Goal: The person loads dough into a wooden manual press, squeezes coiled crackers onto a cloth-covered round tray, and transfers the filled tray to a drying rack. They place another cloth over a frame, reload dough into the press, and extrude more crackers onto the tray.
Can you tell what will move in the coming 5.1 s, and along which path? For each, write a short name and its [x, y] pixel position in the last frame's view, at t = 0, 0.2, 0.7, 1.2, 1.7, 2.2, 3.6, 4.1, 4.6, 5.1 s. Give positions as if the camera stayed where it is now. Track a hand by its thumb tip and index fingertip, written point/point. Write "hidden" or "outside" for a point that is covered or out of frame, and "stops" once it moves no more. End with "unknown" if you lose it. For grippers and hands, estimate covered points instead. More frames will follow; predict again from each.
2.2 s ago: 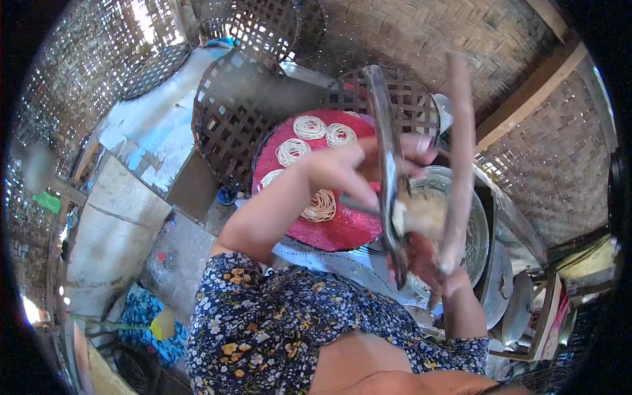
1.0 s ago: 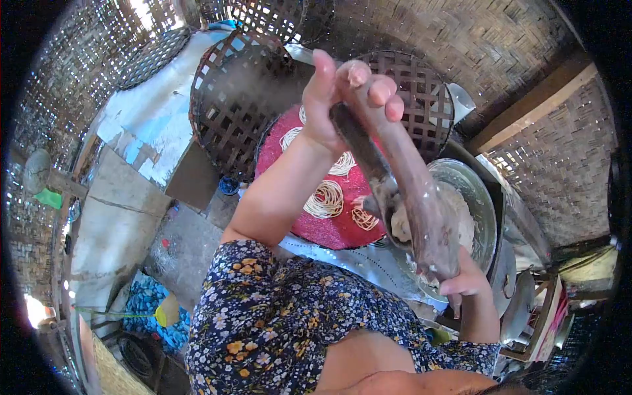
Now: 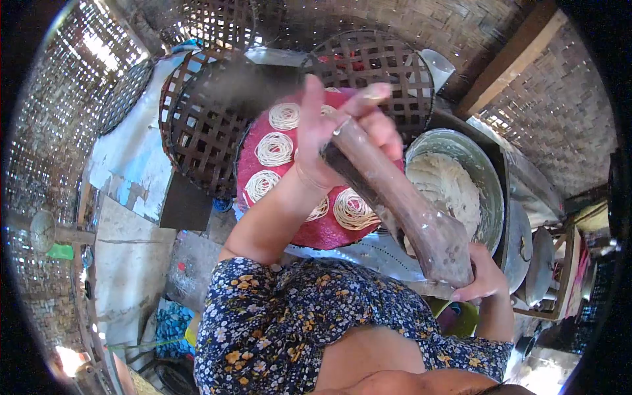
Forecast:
wooden press plunger with white piston: [420, 219] [422, 212] [444, 179] [434, 143] [380, 125] [376, 121] [414, 149] [439, 123] [410, 91] [380, 100]
wooden press handle with metal barrel: [387, 215] [391, 210] [410, 169] [393, 159] [355, 140] [347, 130] [386, 153] [414, 130] [383, 109] [362, 113]
left hand: [315, 83]/[375, 130] [396, 161]/[406, 183] [380, 189]/[375, 191] [288, 23]/[374, 30] [275, 47]/[311, 35] [238, 31]/[279, 13] [391, 133]/[394, 141] [366, 148]/[361, 144] [285, 4]/outside [282, 30]/[317, 21]
right hand: [452, 299]/[440, 255] [453, 294]/[442, 248] [458, 264]/[448, 221] [460, 235]/[428, 205] [420, 173]/[403, 179] [427, 196]/[411, 171] [448, 211]/[438, 180] [457, 183]/[444, 173] [455, 140]/[424, 157] [414, 129]/[415, 152]

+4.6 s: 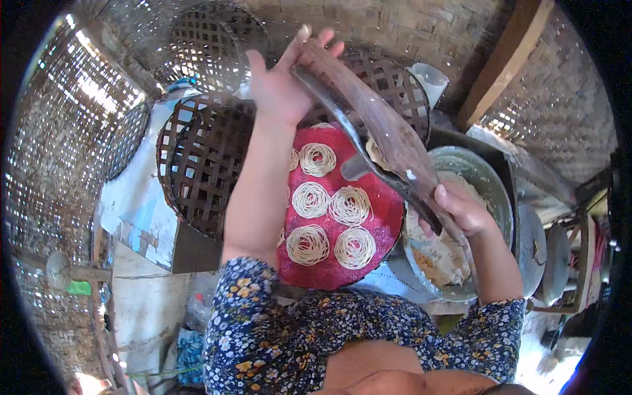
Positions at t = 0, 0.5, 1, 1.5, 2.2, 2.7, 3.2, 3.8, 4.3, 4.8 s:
wooden press plunger with white piston: [393, 136] [369, 142] [372, 138] [355, 119] [398, 152] [414, 134] [458, 161] [418, 311] [384, 295] [373, 285]
wooden press handle with metal barrel: [365, 161] [352, 159] [350, 150] [334, 133] [371, 153] [393, 141] [435, 163] [405, 315] [396, 290] [389, 283]
left hand: [254, 53]/[314, 32] [261, 76]/[294, 60] [234, 62]/[272, 42] [207, 51]/[248, 27] [383, 117]/[388, 120] [381, 140]/[381, 141] [347, 157]/[343, 134] [210, 261]/[209, 252] [257, 263]/[256, 249] [269, 265]/[259, 244]
right hand: [443, 188]/[415, 200] [404, 168]/[409, 189] [413, 175]/[408, 166] [410, 167]/[410, 144] [439, 198]/[443, 193] [448, 182]/[446, 183] [477, 231]/[473, 216] [436, 349]/[438, 329] [405, 320]/[414, 301] [403, 310]/[411, 292]

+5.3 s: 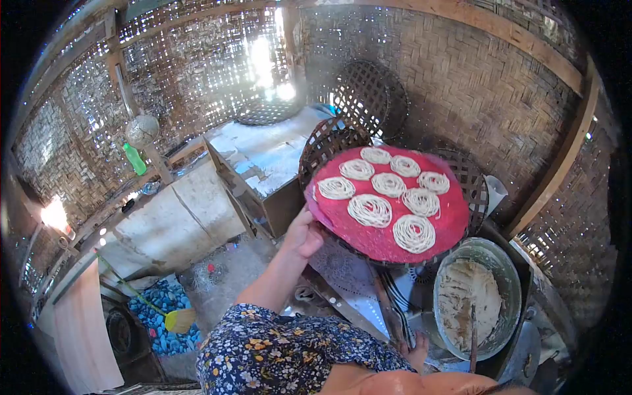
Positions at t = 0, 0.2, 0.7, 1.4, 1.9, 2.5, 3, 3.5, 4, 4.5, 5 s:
red round cloth with cracker coils: [388, 200] [342, 157] [229, 124] [245, 142] [243, 115] [256, 101] [259, 98] [264, 98] [285, 105] [275, 104] [254, 99]
dark round bamboo lattice tray: [388, 209] [344, 166] [234, 129] [251, 150] [254, 124] [271, 112] [275, 108] [281, 111] [304, 120] [296, 121] [281, 117]
round bamboo lattice tray: [269, 112] [269, 112] [269, 112] [269, 112] [269, 112] [269, 112] [266, 116] [270, 120] [281, 123] [271, 121] [272, 121]
left hand: [318, 209]/[321, 193] [264, 178]/[271, 166] [193, 157]/[196, 149] [206, 170]/[211, 163] [213, 128]/[219, 122] [234, 103]/[238, 102] [248, 103]/[243, 103] [246, 101]/[244, 100] [247, 113]/[248, 112] [242, 104]/[241, 102] [247, 107]/[244, 101]
right hand: [404, 344]/[417, 332] [398, 331]/[409, 321] [297, 221]/[301, 210] [287, 163]/[289, 158] [264, 134]/[275, 128] [259, 115]/[269, 109] [262, 112]/[271, 105] [268, 116]/[276, 110] [283, 125]/[295, 118] [278, 123]/[288, 117] [263, 119]/[272, 112]

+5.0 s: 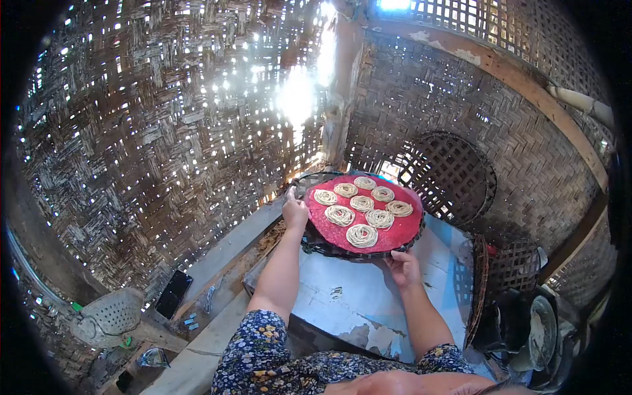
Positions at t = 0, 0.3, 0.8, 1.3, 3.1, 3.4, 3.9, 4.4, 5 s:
red round cloth with cracker coils: [363, 212] [349, 211] [342, 210] [340, 211] [415, 262] stops
dark round bamboo lattice tray: [367, 221] [374, 227] [399, 222] [463, 222] [503, 314] stops
round bamboo lattice tray: [326, 212] [335, 216] [334, 216] [336, 216] [347, 222] stops
left hand: [303, 202]/[291, 187] [288, 198]/[277, 185] [282, 200]/[270, 188] [282, 199]/[269, 188] [381, 335]/[370, 324] [401, 348]/[393, 338] [431, 386]/[422, 384] outside [493, 394]/outside
right hand: [395, 254]/[398, 236] [400, 253]/[402, 239] [422, 252]/[426, 236] [482, 263]/[491, 245] outside outside outside unknown

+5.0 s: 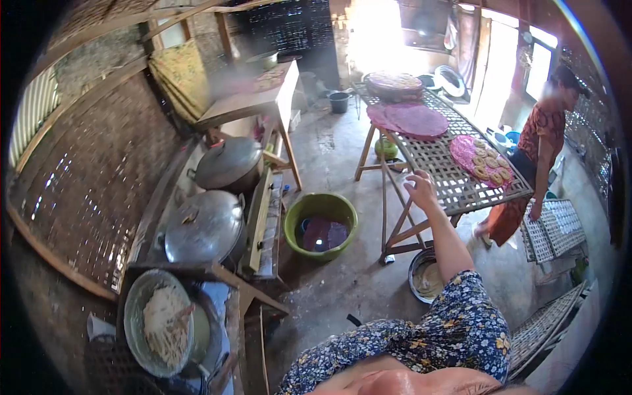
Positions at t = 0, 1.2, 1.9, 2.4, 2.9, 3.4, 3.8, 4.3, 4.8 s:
purple round cloth: [413, 119] [395, 95] [302, 311] outside outside outside outside outside [120, 387]
bunch of pink-red cloths: [383, 117] [401, 105] [259, 353] hidden hidden hidden hidden hidden hidden
left hand: [269, 371]/[273, 376] [286, 288]/[285, 292] [294, 344]/[285, 346] outside outside unknown
right hand: [407, 186]/[409, 179] [404, 102]/[403, 100] [324, 342]/[308, 343] outside outside unknown

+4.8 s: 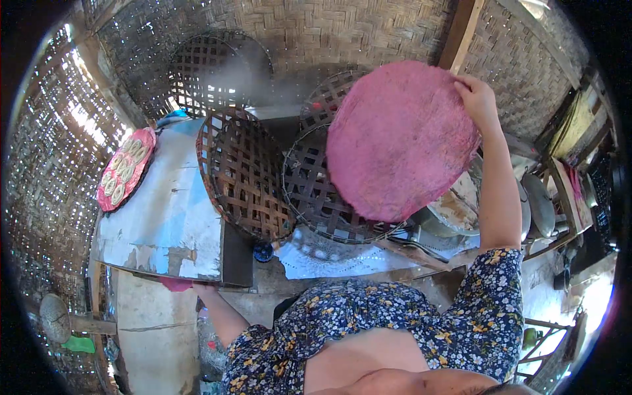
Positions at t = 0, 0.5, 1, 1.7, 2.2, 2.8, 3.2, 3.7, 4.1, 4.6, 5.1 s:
wooden press plunger with white piston: [420, 255] [420, 255] [420, 255] [408, 253] [450, 258] [460, 169] [496, 164] [538, 199] [529, 193] [537, 163] [457, 151]
wooden press handle with metal barrel: [423, 246] [423, 246] [423, 246] [413, 244] [446, 267] [447, 183] [461, 162] [451, 181] [452, 177] [449, 177] [410, 138]
dark round bamboo lattice tray: [336, 190] [336, 190] [336, 190] [336, 190] [370, 189] [372, 198] stops
purple round cloth: [403, 140] [359, 151] [354, 181] [356, 184] [354, 183] [376, 189] stops
bunch of pink-red cloths: [178, 283] [189, 285] [204, 288] stops
left hand: [190, 268]/[193, 259] [196, 273]/[197, 274] [196, 299]/[188, 308] [284, 224]/[280, 220] [317, 216]/[300, 200] [399, 193]/[397, 152] [455, 173]/[452, 168] [461, 185]/[460, 178] [457, 183]/[459, 174] [459, 187]/[458, 174] [453, 147]/[450, 126]
right hand: [457, 82]/[455, 76] [348, 204]/[337, 187] [339, 244]/[334, 224] [425, 266]/[429, 245] [466, 279]/[461, 261] [482, 212]/[458, 214] [496, 155]/[493, 139] [536, 176]/[541, 153] [531, 168]/[534, 152] [547, 154]/[555, 156] [475, 201]/[477, 191]

